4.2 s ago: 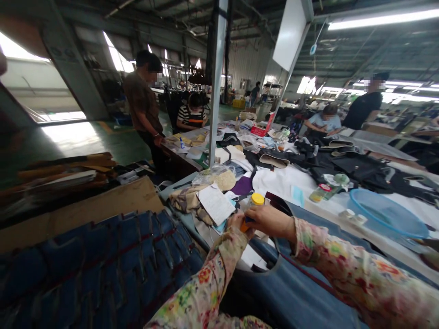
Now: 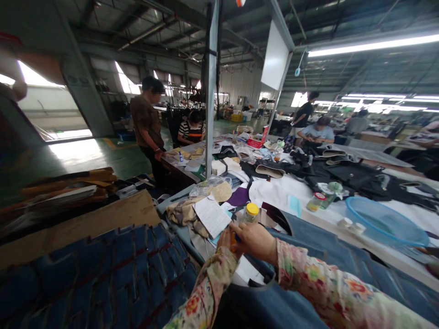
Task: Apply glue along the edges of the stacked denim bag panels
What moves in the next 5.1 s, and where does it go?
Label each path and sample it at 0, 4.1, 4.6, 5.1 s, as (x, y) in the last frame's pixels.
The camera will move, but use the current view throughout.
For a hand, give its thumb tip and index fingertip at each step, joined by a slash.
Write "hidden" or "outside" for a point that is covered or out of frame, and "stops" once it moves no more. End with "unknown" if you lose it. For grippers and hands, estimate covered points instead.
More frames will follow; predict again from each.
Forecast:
orange drink bottle with blue cap: (235, 242) outside stops
left hand: (239, 243)/(231, 226) outside unknown

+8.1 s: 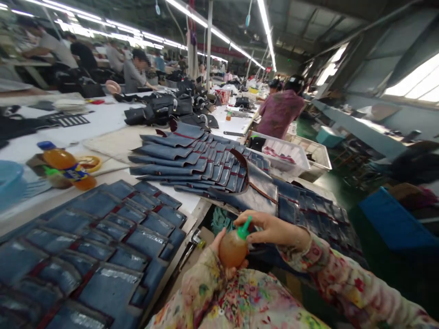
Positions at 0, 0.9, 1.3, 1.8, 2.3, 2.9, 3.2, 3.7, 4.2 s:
glue squeeze bottle with green nozzle: (234, 247) (266, 221) (283, 250) (313, 302) (333, 323) (308, 286) (299, 274) (296, 272) (290, 271)
left hand: (227, 228)/(244, 246) (249, 214)/(254, 212) (271, 243)/(267, 239) (296, 289)/(290, 277) (315, 290)/(331, 300) unknown
right hand: (248, 242)/(234, 225) (277, 216)/(272, 211) (292, 243)/(287, 237) (330, 300)/(324, 292) outside/(337, 314) (316, 275)/(305, 265) (307, 260)/(298, 259) (311, 268)/(304, 261) (302, 269)/(296, 260)

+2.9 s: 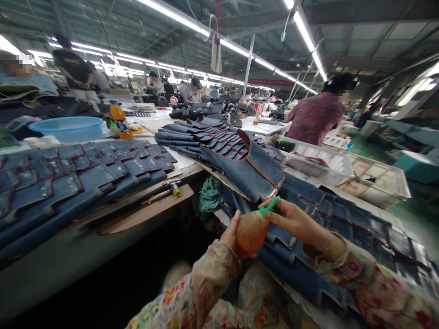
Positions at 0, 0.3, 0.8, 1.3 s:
glue squeeze bottle with green nozzle: (252, 230) (248, 220) (246, 217) (245, 224)
right hand: (265, 214)/(260, 211) (264, 207)/(260, 213) (265, 213)/(262, 208) (256, 218)/(256, 212)

